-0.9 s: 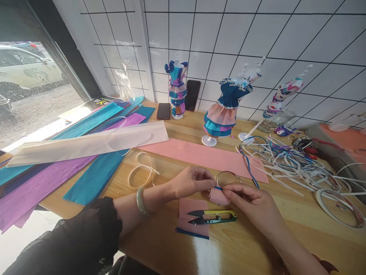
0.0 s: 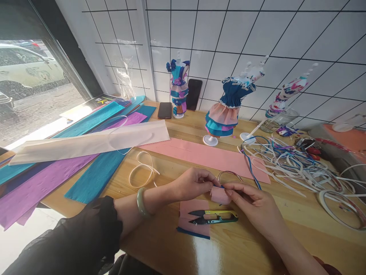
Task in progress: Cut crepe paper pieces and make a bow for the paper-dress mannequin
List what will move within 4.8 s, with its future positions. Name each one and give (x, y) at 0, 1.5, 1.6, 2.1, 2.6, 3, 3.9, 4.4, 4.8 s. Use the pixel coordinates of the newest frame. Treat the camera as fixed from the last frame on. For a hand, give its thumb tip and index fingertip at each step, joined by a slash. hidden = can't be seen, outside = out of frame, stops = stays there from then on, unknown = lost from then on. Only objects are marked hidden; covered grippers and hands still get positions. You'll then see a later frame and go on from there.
left hand: (213, 186)/(221, 188) (218, 186)/(219, 186) (219, 187)/(219, 186) (219, 188)/(219, 188) (219, 187)/(222, 185) (218, 186)/(222, 184) (218, 186)/(224, 187) (223, 193)/(223, 192) (223, 192)/(222, 190)
right hand: (227, 191)/(222, 188) (227, 190)/(222, 190) (226, 191)/(222, 191) (226, 191)/(222, 188) (228, 191)/(224, 187) (229, 191)/(226, 188) (230, 193)/(228, 189) (232, 199)/(224, 190) (230, 198)/(223, 188)

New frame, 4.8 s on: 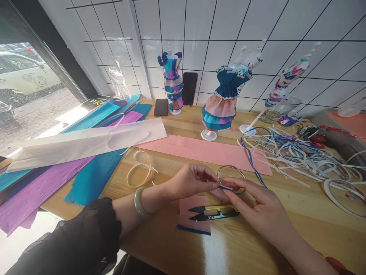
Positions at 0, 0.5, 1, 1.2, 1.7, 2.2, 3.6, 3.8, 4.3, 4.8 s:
small pink crepe paper piece with blue edge: (222, 192) (221, 191) (218, 189) (219, 188) stops
left hand: (222, 188)/(221, 185) (219, 184)/(220, 181) (214, 183)/(219, 184) (217, 184)/(219, 182) (219, 185)/(220, 181) (217, 182)/(219, 181) (219, 185)/(219, 182) (218, 184)/(219, 181) (214, 179)/(220, 181) (218, 184)/(219, 183)

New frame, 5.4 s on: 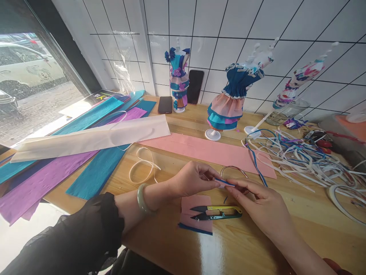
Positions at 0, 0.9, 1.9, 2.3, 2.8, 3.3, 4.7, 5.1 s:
small pink crepe paper piece with blue edge: (223, 183) (222, 186) (222, 184) (225, 185) (228, 188) (226, 181) (226, 170) (215, 170)
left hand: (223, 187)/(222, 182) (222, 188)/(224, 187) (219, 185)/(225, 184) (223, 189)/(227, 178) (220, 189)/(233, 179) (220, 184)/(228, 168) (220, 184)/(221, 172) (222, 182)/(226, 174)
right hand: (229, 187)/(226, 182) (228, 188)/(224, 187) (231, 190)/(227, 185) (233, 191)/(228, 177) (230, 195)/(224, 185) (238, 191)/(231, 188) (237, 178)/(233, 179) (225, 176)/(222, 181)

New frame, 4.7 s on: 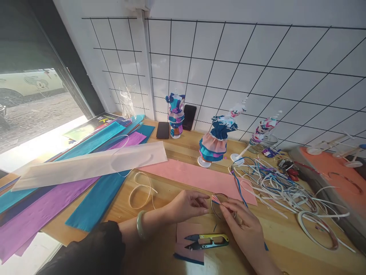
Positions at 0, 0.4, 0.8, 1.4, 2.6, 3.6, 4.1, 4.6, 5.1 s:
small pink crepe paper piece with blue edge: (215, 200) (205, 203) (204, 202) (202, 201) (202, 215) (203, 215) (205, 216) (200, 205) (195, 201)
yellow and black thread snips: (207, 241) (207, 241) (207, 241) (207, 241) hidden (217, 222) (224, 220) (242, 226) (241, 232)
left hand: (210, 214)/(212, 201) (210, 215)/(214, 207) (206, 206)/(204, 202) (198, 201)/(199, 199) (208, 218)/(204, 213) (199, 219)/(206, 218) (203, 220)/(208, 219) (199, 202)/(200, 199) (192, 197)/(194, 196)
right hand: (223, 208)/(221, 209) (214, 209)/(211, 212) (208, 205)/(204, 207) (226, 225)/(219, 222) unknown

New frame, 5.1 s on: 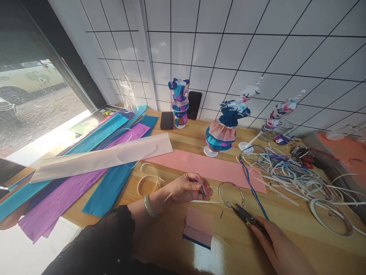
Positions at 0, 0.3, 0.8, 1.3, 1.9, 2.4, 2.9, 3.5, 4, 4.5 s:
small pink crepe paper piece with blue edge: (203, 190) (202, 192) (215, 208) (216, 204) (218, 205) (217, 200) (216, 200) (217, 200) (216, 197) (205, 172)
yellow and black thread snips: (249, 218) (249, 219) (258, 227) (273, 239) stops
left hand: (200, 187)/(201, 185) (199, 188)/(200, 186) (215, 209)/(213, 203) (216, 208)/(214, 203) (218, 210)/(215, 205) (219, 210)/(217, 202) (219, 203)/(216, 202) (215, 202)/(219, 202) (212, 197)/(215, 200) (205, 175)/(204, 177)
right hand: (253, 229)/(252, 221) (254, 231)/(252, 221) (230, 224)/(228, 207) (221, 212)/(213, 208) (222, 213)/(218, 209) (225, 209)/(218, 205) (224, 208)/(216, 203) (221, 205)/(216, 202) (220, 201)/(216, 196) (226, 205)/(224, 203)

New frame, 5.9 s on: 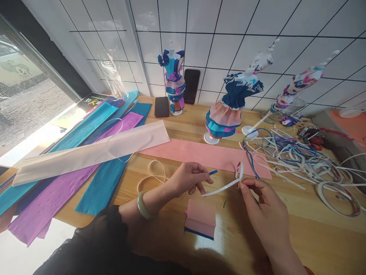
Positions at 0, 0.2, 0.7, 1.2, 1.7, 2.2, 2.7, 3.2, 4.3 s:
small pink crepe paper piece with blue edge: (212, 173) (211, 172) (206, 159) (210, 166) (223, 188) (228, 202) (228, 200) (225, 199) (234, 220)
coiled white tape strip: (239, 175) (240, 175) (232, 173) (227, 173) (227, 173) (227, 177) (229, 176) (234, 176) (229, 175)
left hand: (211, 176)/(207, 177) (212, 174)/(207, 176) (205, 164)/(204, 165) (210, 169)/(208, 171) (221, 191)/(218, 192) (224, 201)/(224, 205) (223, 199)/(224, 202) (222, 199)/(221, 201) (232, 215)/(229, 222)
right hand: (242, 186)/(241, 183) (242, 186)/(242, 184) (231, 193)/(230, 194) (228, 193)/(225, 194) (228, 193)/(225, 193) (229, 187)/(229, 184) (230, 186)/(227, 185) (232, 185)/(230, 182) (232, 184)/(228, 181)

